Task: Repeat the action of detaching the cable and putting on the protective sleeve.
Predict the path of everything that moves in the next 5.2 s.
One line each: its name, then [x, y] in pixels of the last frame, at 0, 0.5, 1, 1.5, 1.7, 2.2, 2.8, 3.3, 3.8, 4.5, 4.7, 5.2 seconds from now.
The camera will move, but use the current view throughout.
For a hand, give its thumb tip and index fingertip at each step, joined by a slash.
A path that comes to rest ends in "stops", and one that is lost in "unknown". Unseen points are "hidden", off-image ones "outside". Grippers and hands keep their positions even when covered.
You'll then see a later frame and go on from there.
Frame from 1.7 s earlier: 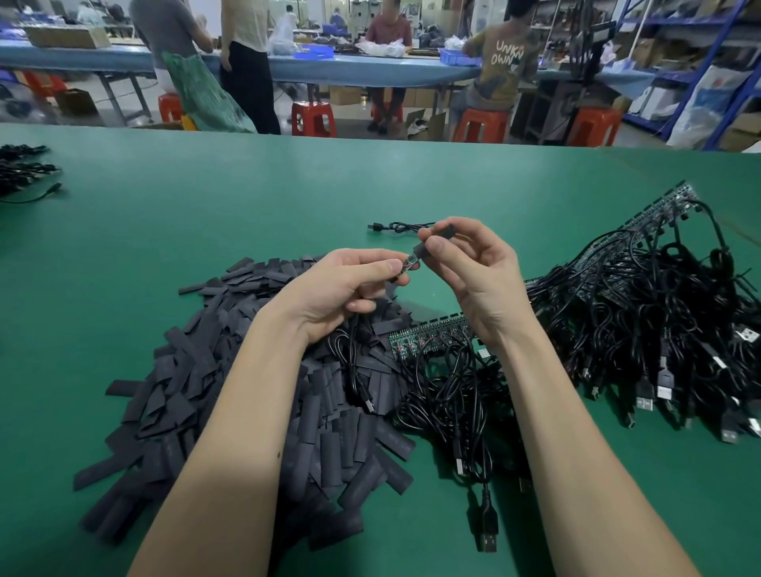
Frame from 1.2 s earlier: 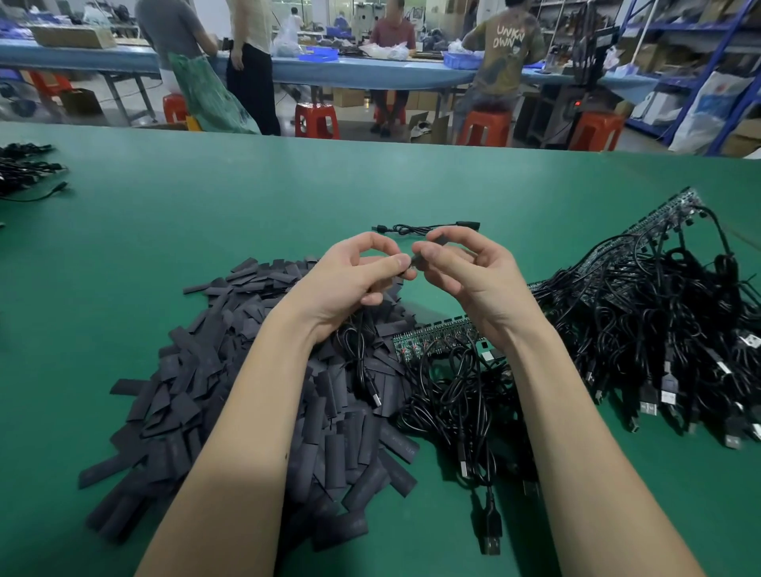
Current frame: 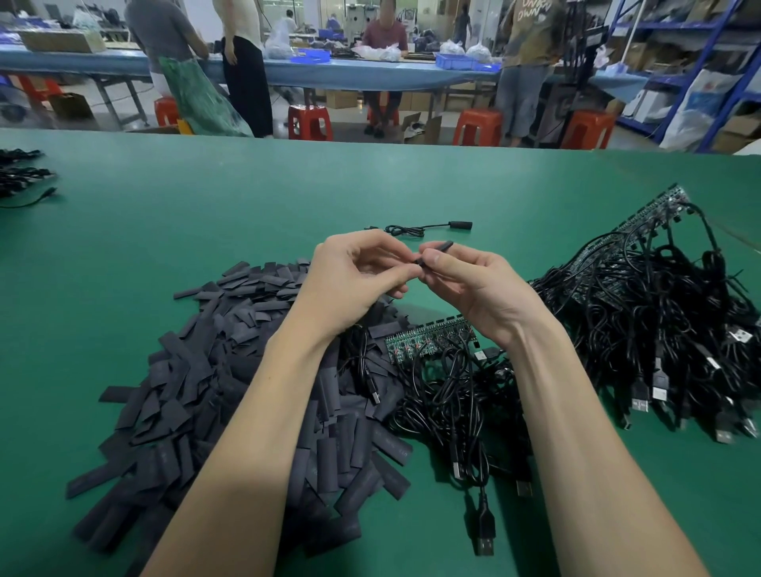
black USB cable with small circuit board: [361, 347] [363, 341] [364, 342] [364, 341] [365, 341] [365, 342] [383, 327] [393, 243] [417, 249] [398, 229] stops
dark gray protective sleeve: [436, 252] [413, 248] [417, 248] [412, 250] [413, 248] [413, 249] [447, 236] [480, 216] [465, 246] [456, 222] stops
left hand: [417, 272]/[412, 264] [402, 266]/[398, 261] [406, 267]/[396, 265] [406, 266]/[396, 263] [408, 266]/[398, 263] [406, 266]/[397, 266] [411, 293]/[407, 283] [433, 205]/[438, 207] [422, 246]/[416, 236] [450, 274]/[447, 290] [456, 301]/[454, 318] [441, 331]/[441, 324]
right hand: [428, 257]/[421, 251] [418, 242]/[425, 221] [419, 238]/[421, 225] [416, 242]/[417, 226] [417, 240]/[418, 227] [417, 241]/[419, 228] [439, 233]/[454, 221] [513, 242]/[507, 246] [475, 261]/[470, 263] [457, 288]/[452, 298] [452, 311]/[456, 322] [452, 329]/[450, 323]

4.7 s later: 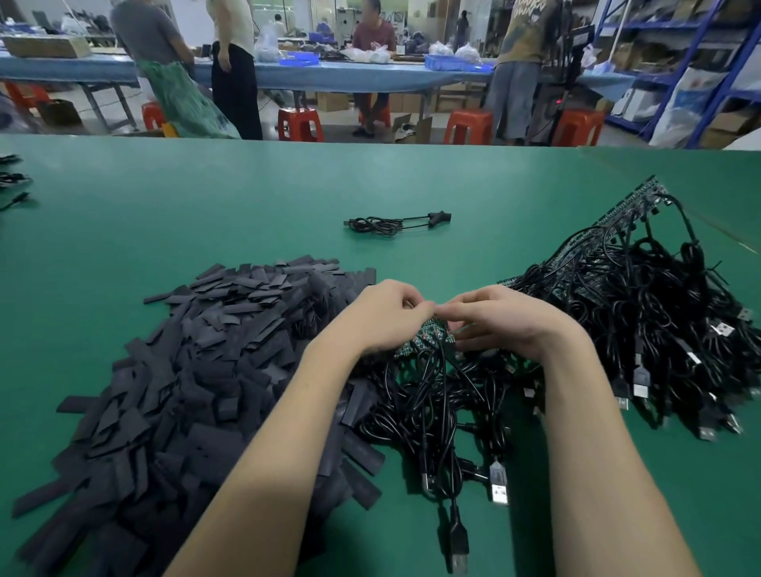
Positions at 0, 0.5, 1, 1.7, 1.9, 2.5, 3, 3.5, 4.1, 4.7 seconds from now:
green circuit board strip with attached cables: [419, 340] [396, 342] [382, 342] [332, 356] stops
black USB cable with small circuit board: hidden hidden [430, 377] [401, 285] [361, 288] [324, 302] [320, 324] [328, 331] [325, 334] [312, 335]
dark gray protective sleeve: hidden hidden hidden hidden hidden hidden [374, 268] [392, 241] [409, 225] [412, 244]
left hand: [434, 300]/[432, 318] [417, 331]/[418, 324] [408, 325]/[409, 314] [385, 223]/[421, 250] [388, 231]/[396, 243] [345, 251]/[344, 254] [354, 257]/[351, 252] [372, 256]/[373, 253] [370, 262]/[374, 259] [371, 274]/[371, 270]
right hand: [430, 310]/[435, 322] [427, 329]/[425, 323] [430, 318]/[430, 305] [414, 208]/[421, 205] [389, 216]/[402, 215] [348, 321]/[350, 297] [381, 271]/[387, 263] [389, 241]/[395, 230] [405, 228]/[409, 222] [414, 245]/[410, 233]

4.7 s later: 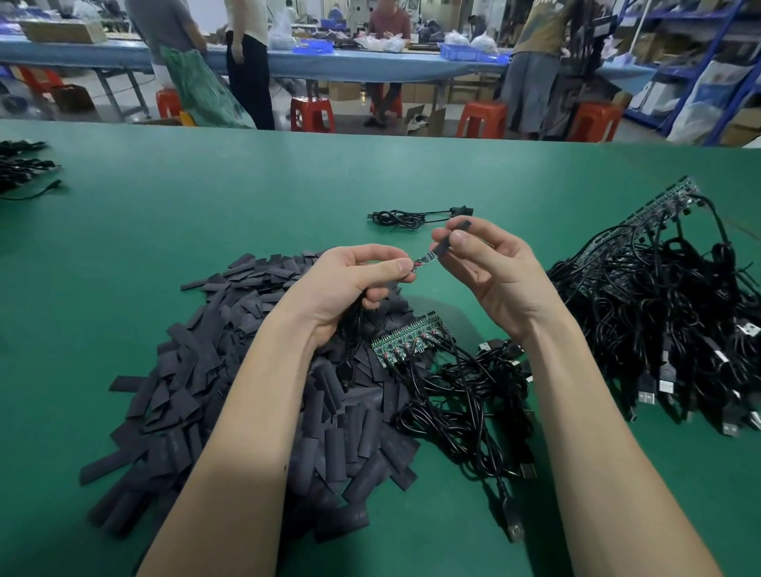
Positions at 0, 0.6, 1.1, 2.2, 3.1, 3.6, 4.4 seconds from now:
black USB cable with small circuit board: [351, 324] [357, 326] [359, 329] [370, 318] [399, 280] [428, 221] [412, 225]
dark gray protective sleeve: [451, 239] [434, 241] [442, 240] [424, 244] [458, 237] stops
left hand: [408, 267]/[408, 263] [409, 257]/[396, 257] [416, 269]/[413, 266] [420, 259]/[409, 253] [418, 273]/[397, 251] [426, 222]/[431, 215] [434, 240]/[430, 248]
right hand: [454, 240]/[450, 228] [433, 248]/[425, 229] [440, 242]/[433, 235] [422, 236]/[425, 217] [467, 223]/[466, 218] [468, 257]/[454, 272] [442, 288]/[440, 300]

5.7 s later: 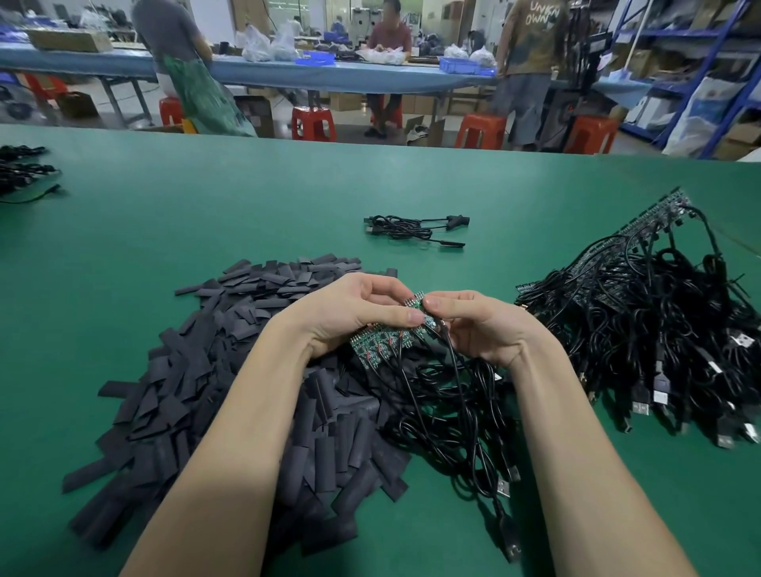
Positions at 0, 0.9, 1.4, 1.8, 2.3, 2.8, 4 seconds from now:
green circuit board strip with attached cables: [392, 335] [376, 355] stops
black USB cable with small circuit board: hidden [431, 377] [429, 371] [424, 362] [420, 362] [399, 363] [396, 363]
dark gray protective sleeve: hidden hidden [435, 323] [424, 309] [423, 264] [423, 259] [444, 235]
left hand: [423, 324]/[418, 311] [405, 285]/[404, 286] [397, 256]/[408, 280] [386, 243]/[393, 268] [411, 277]/[407, 268] [405, 265]/[397, 262] [411, 274]/[413, 268]
right hand: [420, 308]/[404, 309] [418, 343]/[423, 337] [415, 314]/[419, 306] [398, 292]/[405, 299] [434, 257]/[418, 255] [428, 262]/[424, 242] [443, 242]/[442, 229]

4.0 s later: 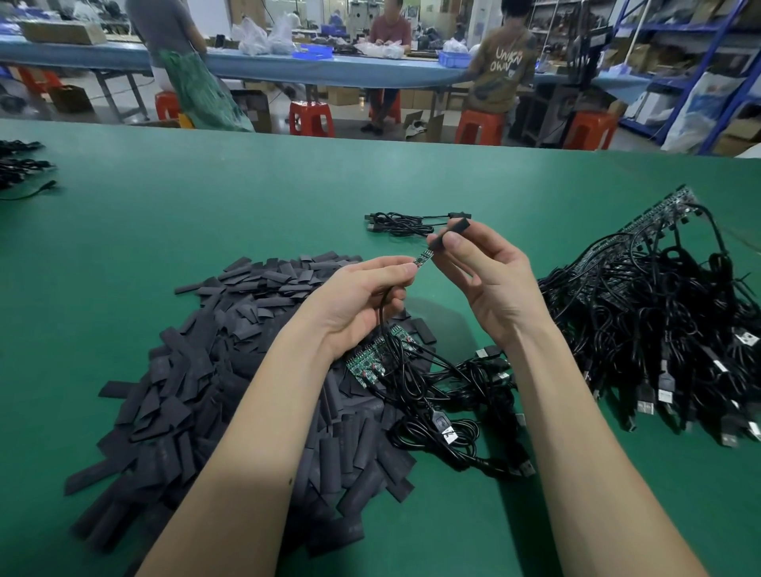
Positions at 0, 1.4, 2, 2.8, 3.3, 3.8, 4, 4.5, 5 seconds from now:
black USB cable with small circuit board: [401, 363] [403, 371] [403, 370] [406, 368] [406, 369] [413, 365] [413, 364] [412, 364] [419, 361]
dark gray protective sleeve: [449, 233] [436, 261] [445, 262] [440, 259] [435, 260] [429, 256] [427, 255] [425, 255] [434, 249]
left hand: [415, 272]/[417, 267] [419, 290]/[399, 281] [411, 292]/[408, 281] [421, 282]/[415, 275] [415, 285]/[410, 275] [422, 274]/[417, 267] [420, 274]/[414, 267] [421, 274]/[414, 267] [430, 271]/[422, 261]
right hand: [449, 241]/[447, 228] [438, 272]/[428, 250] [441, 265]/[436, 258] [433, 264]/[425, 259] [427, 265]/[420, 264] [431, 246]/[432, 232] [429, 244]/[432, 229] [428, 243]/[431, 229] [440, 237]/[442, 226]

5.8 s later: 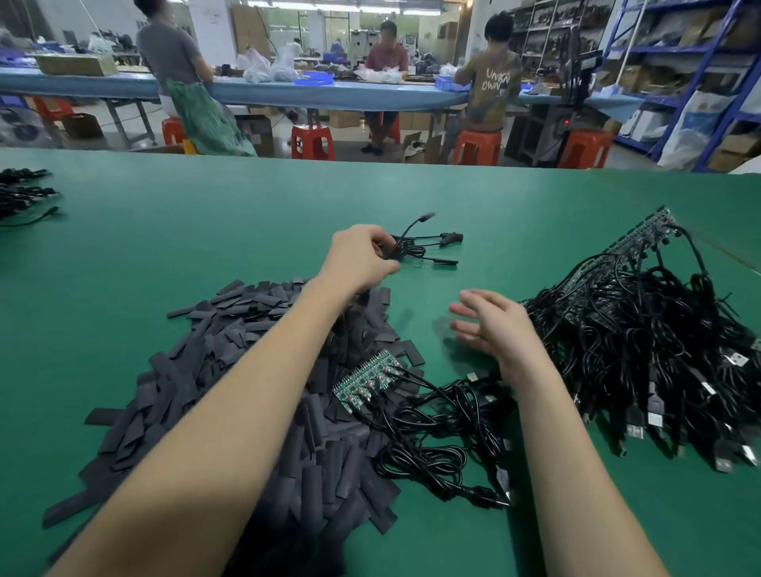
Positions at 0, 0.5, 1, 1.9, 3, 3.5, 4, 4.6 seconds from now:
green circuit board strip with attached cables: [367, 381] [367, 381] [367, 381] [386, 341] [376, 357] [353, 357] stops
dark gray protective sleeve: [426, 217] [457, 266] [453, 272] [453, 272] [453, 272] [453, 272] [453, 272] hidden
black USB cable with small circuit board: hidden hidden hidden hidden [471, 363] [395, 350] [388, 355] [390, 360]
left hand: [398, 262]/[398, 247] [390, 263]/[388, 261] [396, 280]/[395, 280] [403, 300]/[398, 315] [408, 344]/[400, 334] [391, 279]/[384, 271] [388, 283]/[381, 273] [393, 281]/[390, 277]
right hand: [462, 294]/[461, 294] [438, 308]/[434, 312] [436, 312]/[432, 318] [400, 332]/[401, 322] [443, 282]/[446, 277] [407, 258]/[401, 263] [397, 330]/[391, 329] [427, 272]/[431, 271]

